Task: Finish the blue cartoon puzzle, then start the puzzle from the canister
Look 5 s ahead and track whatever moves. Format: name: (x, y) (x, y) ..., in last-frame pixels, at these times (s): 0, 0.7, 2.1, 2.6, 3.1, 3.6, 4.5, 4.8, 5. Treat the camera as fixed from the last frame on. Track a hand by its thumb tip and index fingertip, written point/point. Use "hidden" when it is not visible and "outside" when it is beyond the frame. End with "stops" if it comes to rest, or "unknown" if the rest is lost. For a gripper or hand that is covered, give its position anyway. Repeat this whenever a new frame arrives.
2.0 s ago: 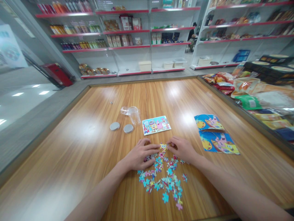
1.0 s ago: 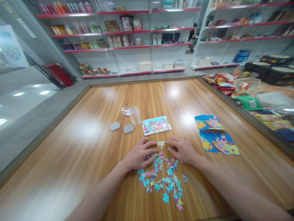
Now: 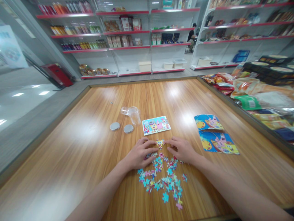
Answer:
left hand: (154, 157)/(159, 151) (155, 156)/(160, 150) (155, 156)/(159, 150) (151, 150)/(156, 143) (146, 156)/(150, 150) (150, 158)/(152, 149) (153, 170)/(156, 157) (154, 170)/(156, 160) (152, 167)/(156, 160)
right hand: (170, 148)/(165, 143) (169, 148)/(164, 142) (169, 148)/(164, 142) (171, 149)/(165, 143) (173, 148)/(168, 145) (172, 150)/(166, 145) (167, 164)/(160, 160) (167, 163)/(163, 162) (167, 164)/(164, 164)

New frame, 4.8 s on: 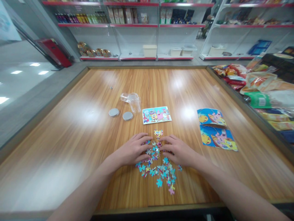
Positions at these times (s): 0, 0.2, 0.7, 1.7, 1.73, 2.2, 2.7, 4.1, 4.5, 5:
left hand: (150, 158)/(153, 149) (149, 155)/(153, 149) (147, 152)/(150, 146) (148, 153)/(146, 149) (148, 152)/(146, 149) (145, 145)/(145, 146) (144, 146)/(143, 145) (144, 150)/(145, 146) (145, 151)/(150, 144) (148, 153)/(153, 142)

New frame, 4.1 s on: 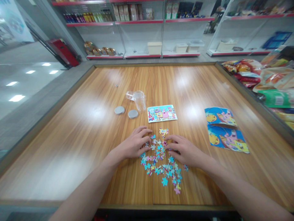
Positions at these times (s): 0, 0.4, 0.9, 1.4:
left hand: (150, 148)/(150, 144) (151, 150)/(155, 142) (153, 152)/(159, 140) (155, 156)/(161, 148)

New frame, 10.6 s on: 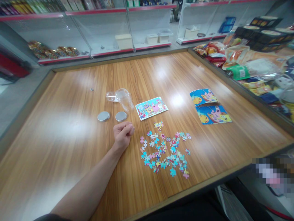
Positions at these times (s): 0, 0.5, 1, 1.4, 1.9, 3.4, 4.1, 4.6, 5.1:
left hand: (132, 125)/(127, 135) (133, 126)/(127, 135) (142, 120)/(137, 130) (145, 136)/(143, 143) (146, 133)/(144, 137) (146, 149)/(150, 142) stops

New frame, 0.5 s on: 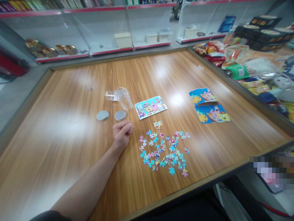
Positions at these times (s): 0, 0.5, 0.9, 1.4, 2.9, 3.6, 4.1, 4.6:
left hand: (132, 125)/(127, 134) (141, 120)/(136, 129) (144, 135)/(142, 142) (145, 132)/(144, 136) (145, 148)/(149, 141) stops

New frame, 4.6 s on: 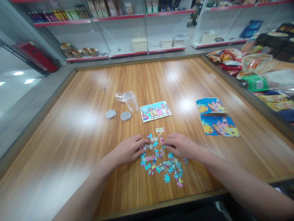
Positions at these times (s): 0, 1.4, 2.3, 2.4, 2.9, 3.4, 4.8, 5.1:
small yellowish puzzle piece: hidden (154, 167) (154, 167) (154, 167) (154, 167) (154, 166) (158, 148) (158, 148)
left hand: (145, 150)/(150, 143) (145, 150)/(150, 143) (145, 150)/(150, 143) (145, 150)/(150, 143) (150, 159)/(151, 157) (152, 168)/(155, 167) (155, 153)/(157, 152) (157, 154)/(156, 156)
right hand: (166, 147)/(162, 146) (166, 145)/(161, 142) (165, 149)/(164, 147) (165, 149)/(165, 147) (166, 148)/(165, 147) (166, 148)/(165, 147) (160, 150)/(162, 151) (161, 148)/(162, 149)

